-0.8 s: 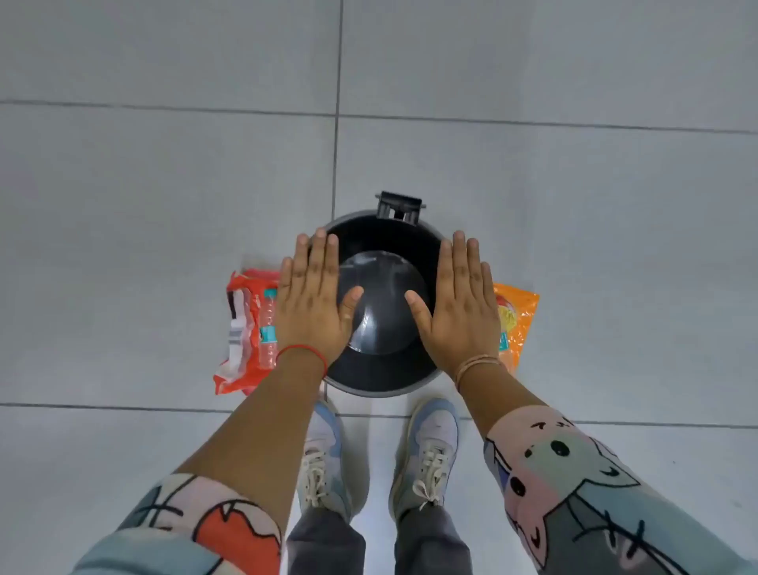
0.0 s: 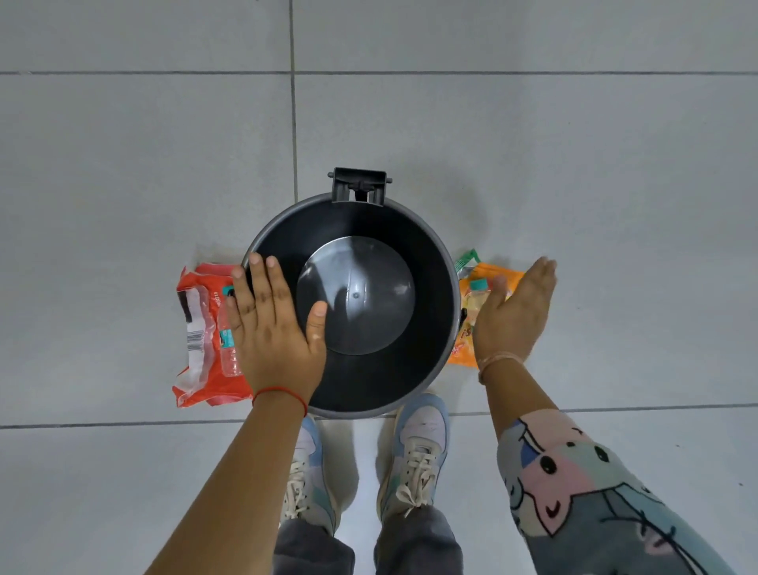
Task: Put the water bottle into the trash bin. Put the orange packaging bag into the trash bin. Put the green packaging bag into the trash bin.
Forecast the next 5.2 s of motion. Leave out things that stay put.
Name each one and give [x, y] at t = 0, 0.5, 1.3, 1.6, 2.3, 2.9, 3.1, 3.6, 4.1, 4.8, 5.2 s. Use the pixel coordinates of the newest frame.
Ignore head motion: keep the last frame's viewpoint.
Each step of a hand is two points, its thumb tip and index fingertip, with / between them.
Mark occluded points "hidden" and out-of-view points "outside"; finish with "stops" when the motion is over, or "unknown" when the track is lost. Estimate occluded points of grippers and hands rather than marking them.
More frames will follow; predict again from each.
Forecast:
small clear water bottle with teal cap: [476, 303] [473, 307] [351, 282] [365, 311] [365, 311] hidden hidden hidden hidden hidden hidden
orange snack bag: [488, 296] [488, 296] [488, 296] [488, 296] [497, 320] [373, 279] [376, 288] [332, 287] stops
green and silver packet: [467, 262] [467, 262] [467, 262] [467, 262] [467, 262] [467, 262] [467, 262] [467, 262] [475, 287] [348, 291] [334, 304]
left hand: [316, 293]/[267, 258] [317, 302]/[265, 257] [317, 298]/[271, 247] [320, 295]/[276, 247] [319, 296]/[276, 246] [302, 288]/[268, 248] [304, 290]/[269, 248] [311, 293]/[274, 248] [309, 294]/[274, 247] [299, 291]/[267, 247] [303, 292]/[268, 247]
right hand: [508, 273]/[551, 257] [476, 313]/[501, 293] [360, 290]/[371, 272] [459, 229]/[522, 197] [476, 327]/[484, 307] [351, 294]/[361, 264] [361, 301]/[379, 277] [485, 266]/[511, 246] [460, 312]/[467, 287] [352, 314]/[351, 284] [351, 286]/[382, 233]

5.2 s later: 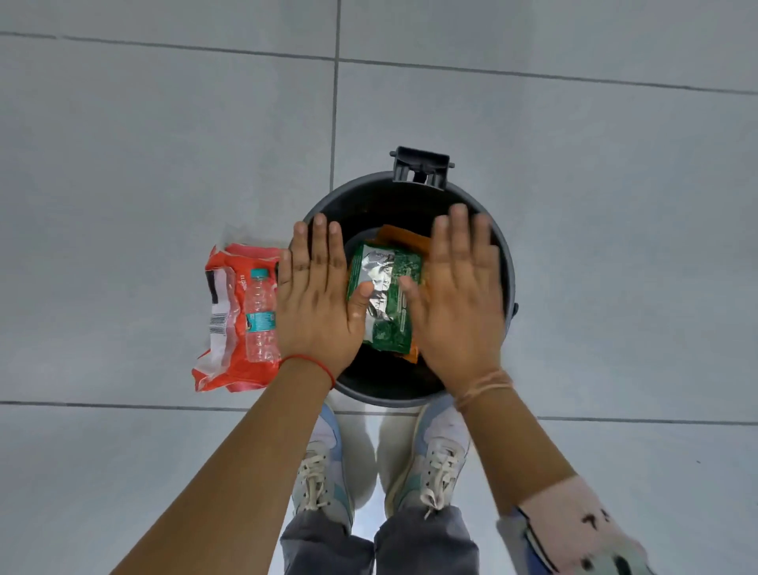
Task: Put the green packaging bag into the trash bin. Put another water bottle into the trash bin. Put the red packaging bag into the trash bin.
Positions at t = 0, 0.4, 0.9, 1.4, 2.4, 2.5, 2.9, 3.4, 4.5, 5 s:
small clear water bottle with teal cap: [261, 315] [260, 306] [259, 298] [341, 244] stops
red Coca-Cola plastic wrapper: [237, 320] [237, 320] [237, 320] [237, 320] [237, 320] [237, 320] [244, 311] [188, 312] [235, 317] [189, 326]
left hand: [366, 268]/[324, 222] [308, 259]/[259, 210] [272, 319]/[255, 286] [374, 292]/[344, 215] [214, 262]/[157, 248] [258, 285]/[217, 262] [275, 325]/[264, 291] [244, 318]/[208, 281] [274, 336]/[250, 293] [237, 336]/[191, 298]
right hand: [411, 266]/[447, 214] [440, 266]/[490, 225] [442, 267]/[490, 225] [456, 257]/[490, 222] [452, 258]/[485, 225] [452, 261]/[488, 225] [452, 263]/[489, 224] [458, 261]/[490, 224] [445, 264]/[486, 224] [449, 263]/[488, 224]

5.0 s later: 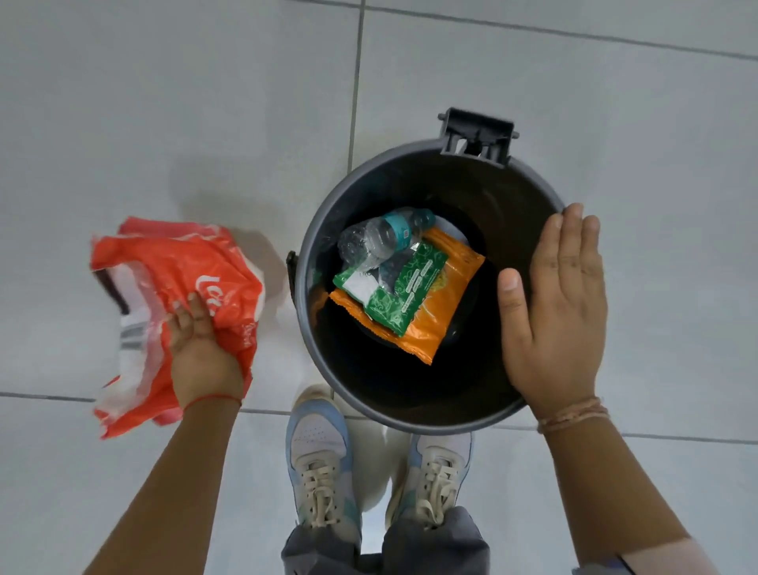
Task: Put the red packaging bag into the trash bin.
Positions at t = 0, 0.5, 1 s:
red Coca-Cola plastic wrapper: [180, 320] [453, 278] [437, 285]
left hand: [238, 331]/[184, 286] [466, 324]/[428, 246] [444, 315]/[417, 265]
right hand: [512, 262]/[560, 212] [564, 256]/[577, 208] [556, 259]/[569, 206]

